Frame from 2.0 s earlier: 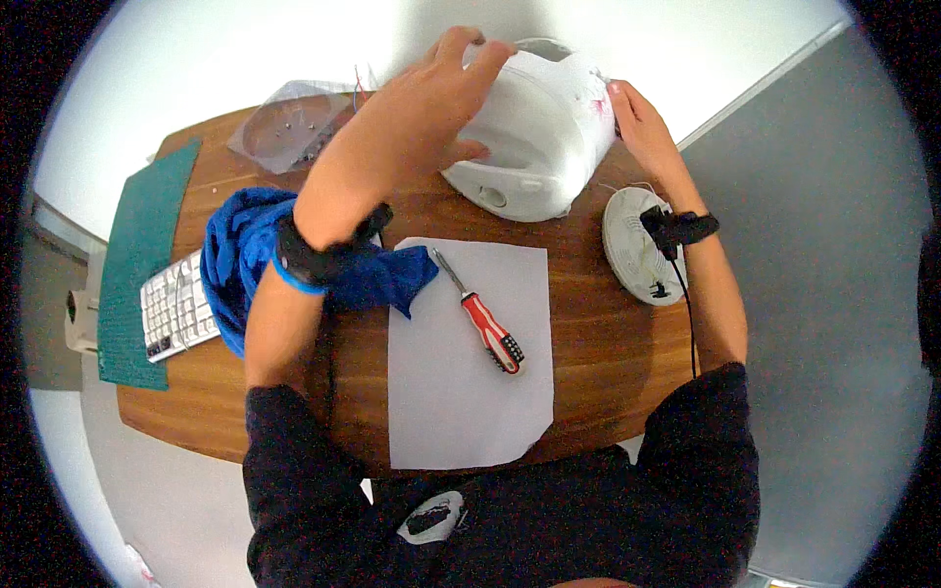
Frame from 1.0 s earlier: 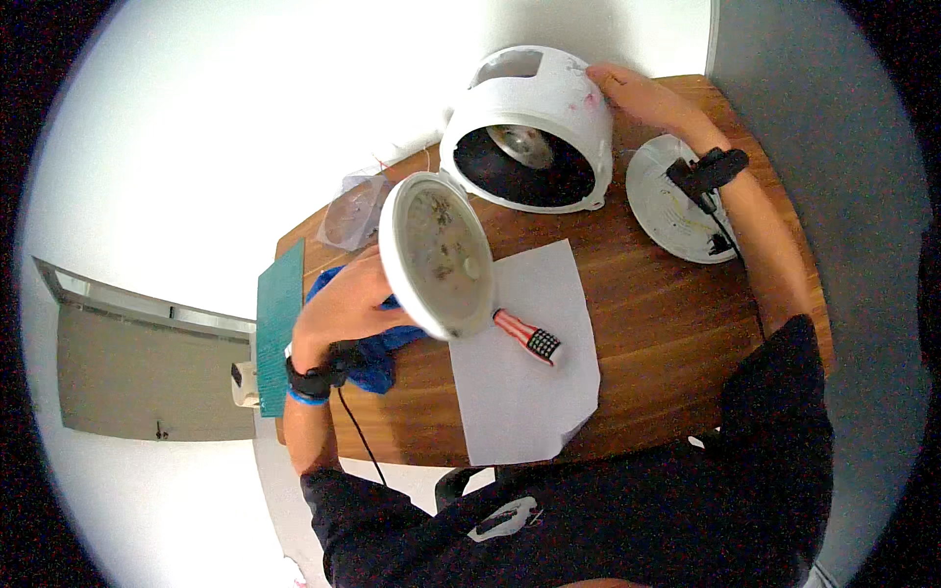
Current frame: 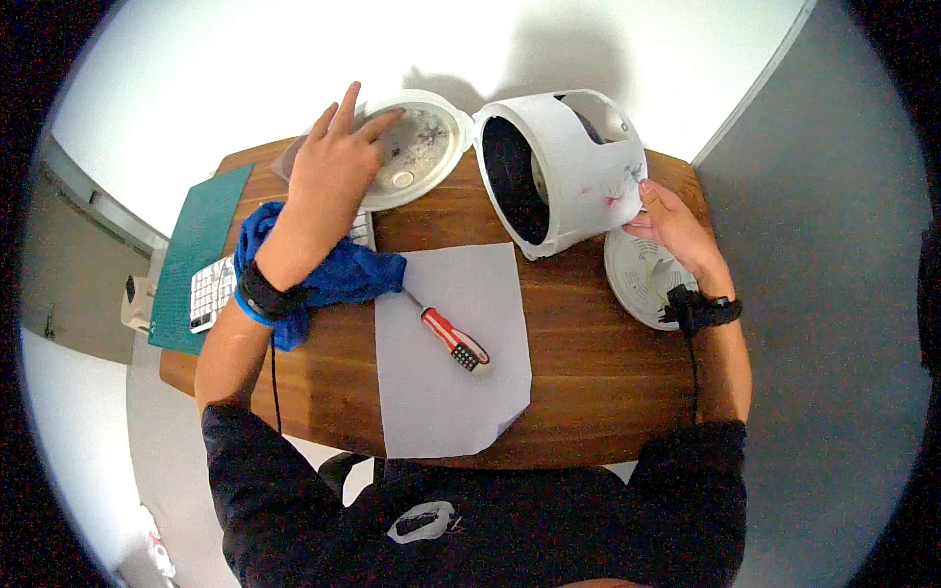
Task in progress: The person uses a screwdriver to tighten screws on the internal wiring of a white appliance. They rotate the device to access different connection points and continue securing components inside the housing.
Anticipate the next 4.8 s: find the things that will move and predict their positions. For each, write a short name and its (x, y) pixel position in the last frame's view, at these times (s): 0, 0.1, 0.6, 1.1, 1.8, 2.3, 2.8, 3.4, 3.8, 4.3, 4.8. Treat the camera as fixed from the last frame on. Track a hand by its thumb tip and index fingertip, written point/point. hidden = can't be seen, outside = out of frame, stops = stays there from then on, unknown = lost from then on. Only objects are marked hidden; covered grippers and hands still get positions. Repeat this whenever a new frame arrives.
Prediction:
white rice cooker housing with flower print: (562, 172) (566, 174) (540, 176) (523, 174) (530, 170) (511, 169) (508, 171) (493, 179) (500, 179) (494, 182) (482, 185)
round white cooker lid with metal inner plate: (406, 147) (466, 93) stops
left hand: (356, 157)/(374, 149) (387, 162)/(406, 152) (498, 221)/(522, 170) unknown
right hand: (640, 183)/(617, 189) (641, 193)/(616, 197) (622, 222)/(618, 198) (574, 222)/(566, 208) (572, 228)/(570, 189) (562, 210)/(555, 205) (558, 228)/(560, 211) (569, 215)/(566, 193) (561, 224)/(555, 190) (546, 213)/(540, 172) (537, 185)/(539, 159)

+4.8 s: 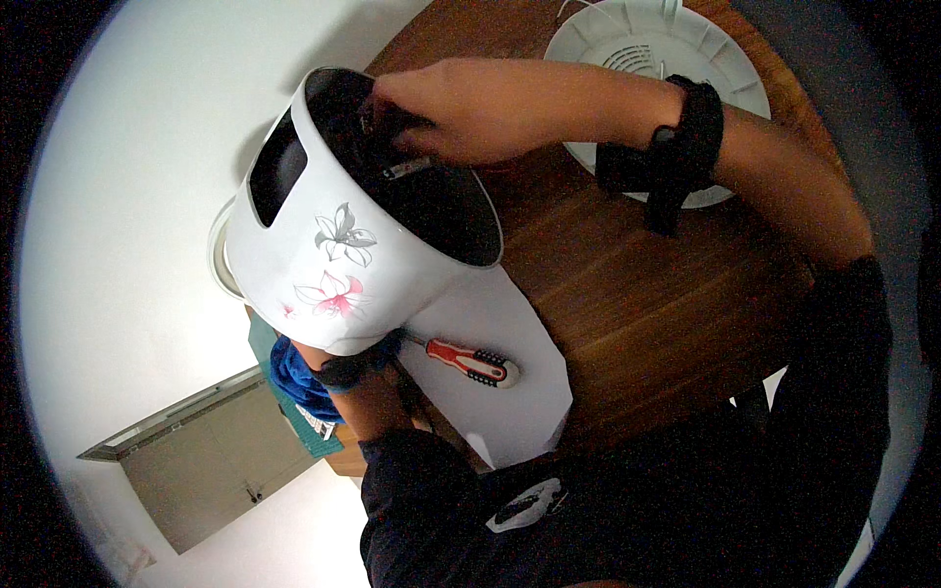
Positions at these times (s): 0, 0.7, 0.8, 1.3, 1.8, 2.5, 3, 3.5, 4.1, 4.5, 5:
white rice cooker housing with flower print: (356, 216) (353, 215) (353, 215) (349, 220) (345, 224) (338, 228) (335, 227) (337, 226) (335, 224) (336, 230) (338, 241)
right hand: (406, 145)/(385, 114) (381, 117)/(372, 98) (382, 119)/(369, 101) (382, 126)/(385, 107) (392, 144)/(397, 130) (425, 187)/(383, 138) (419, 186)/(417, 170) (389, 158)/(380, 136) (379, 144)/(364, 132) (387, 150)/(370, 133) (373, 156)/(379, 136)

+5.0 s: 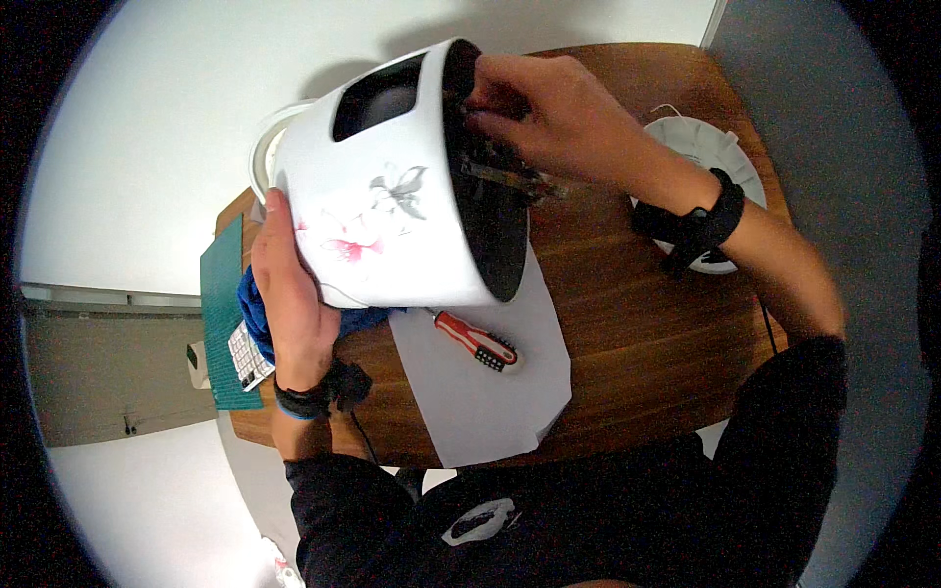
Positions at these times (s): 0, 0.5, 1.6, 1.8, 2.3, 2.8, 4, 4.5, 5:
white rice cooker housing with flower print: (400, 181) (418, 200) (379, 209) (379, 210) (375, 213) (358, 203) (374, 211) (376, 222) (372, 220)
left hand: (268, 197)/(305, 176) (281, 199)/(317, 169) (244, 218)/(280, 178) (242, 219)/(277, 176) (237, 228)/(269, 184) (223, 232)/(249, 188) (227, 236)/(258, 186) (241, 233)/(275, 184) (239, 232)/(268, 186)
right hand: (474, 117)/(487, 102) (496, 142)/(505, 130) (455, 146)/(479, 129) (449, 140)/(473, 122) (456, 152)/(466, 126) (476, 183)/(480, 170) (465, 165)/(494, 147) (474, 157)/(470, 124) (469, 154)/(471, 127)

